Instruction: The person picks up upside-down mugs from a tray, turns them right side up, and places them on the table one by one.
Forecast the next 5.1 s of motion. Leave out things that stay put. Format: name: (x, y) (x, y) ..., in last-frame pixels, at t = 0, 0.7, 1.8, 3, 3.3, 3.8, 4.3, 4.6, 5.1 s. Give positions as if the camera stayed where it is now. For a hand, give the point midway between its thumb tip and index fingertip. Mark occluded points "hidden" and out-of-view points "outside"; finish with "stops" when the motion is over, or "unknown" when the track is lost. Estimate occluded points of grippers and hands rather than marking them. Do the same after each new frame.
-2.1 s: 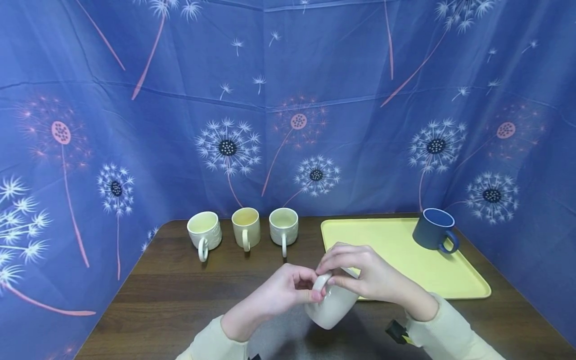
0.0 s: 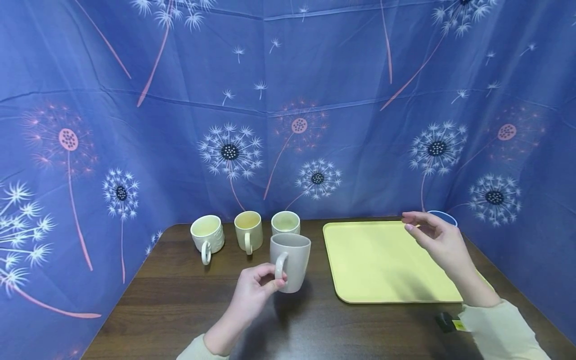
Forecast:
large beige mug: (289, 262) (277, 264) (273, 267) (272, 269) (277, 273) (284, 276) stops
left hand: (292, 282) (283, 282) (281, 284) (284, 302) (288, 312) (296, 320) (297, 319) (294, 318) (285, 312)
right hand: (414, 223) (447, 219) (469, 233) (468, 250) (469, 251) (469, 251) (465, 253) (462, 250) (459, 246)

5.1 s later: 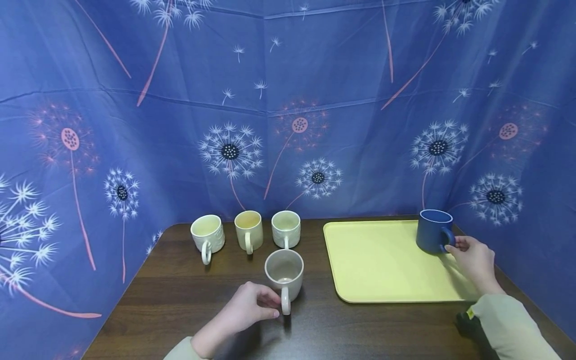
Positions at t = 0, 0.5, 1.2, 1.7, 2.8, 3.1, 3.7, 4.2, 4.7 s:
dark blue mug: (435, 232) (433, 234) (430, 241) (429, 241) (414, 233) (407, 235) (391, 240) (371, 256) (353, 270)
left hand: (285, 312) (275, 294) (275, 280) (274, 278) (267, 269) (267, 263) (273, 252) (284, 250) (296, 251)
right hand: (460, 246) (461, 242) (457, 244) (451, 237) (437, 222) (429, 223) (413, 228) (391, 241) (372, 252)

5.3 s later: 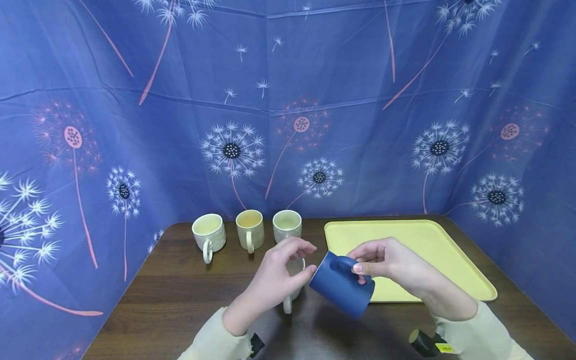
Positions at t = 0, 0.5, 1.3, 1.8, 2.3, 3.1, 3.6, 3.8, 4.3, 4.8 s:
dark blue mug: (343, 284) (338, 294) (333, 292) (330, 287) (323, 283) (325, 284) (332, 287) (338, 291) (338, 298) (335, 302)
left hand: (321, 262) (335, 270) (335, 273) (328, 268) (320, 265) (317, 267) (320, 273) (320, 278) (327, 288) (330, 296)
right hand: (356, 269) (348, 276) (341, 272) (339, 265) (339, 263) (342, 268) (345, 271) (343, 271) (337, 278) (332, 286)

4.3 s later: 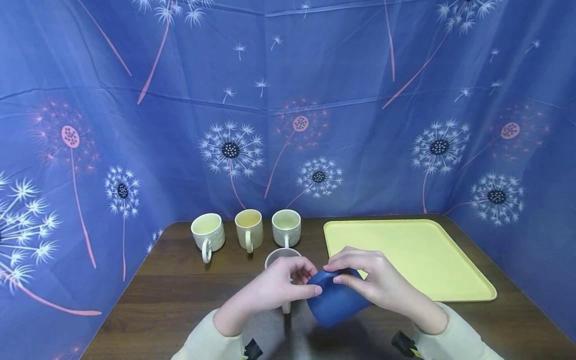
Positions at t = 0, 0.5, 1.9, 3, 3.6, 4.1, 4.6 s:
dark blue mug: (337, 298) (334, 302) (325, 283) (276, 235) (247, 236) (241, 249) (242, 258)
left hand: (325, 288) (328, 296) (311, 286) (261, 256) (238, 258) (233, 265) (238, 270)
right hand: (335, 279) (330, 286) (335, 269) (357, 254) (360, 260) (362, 264) (363, 264)

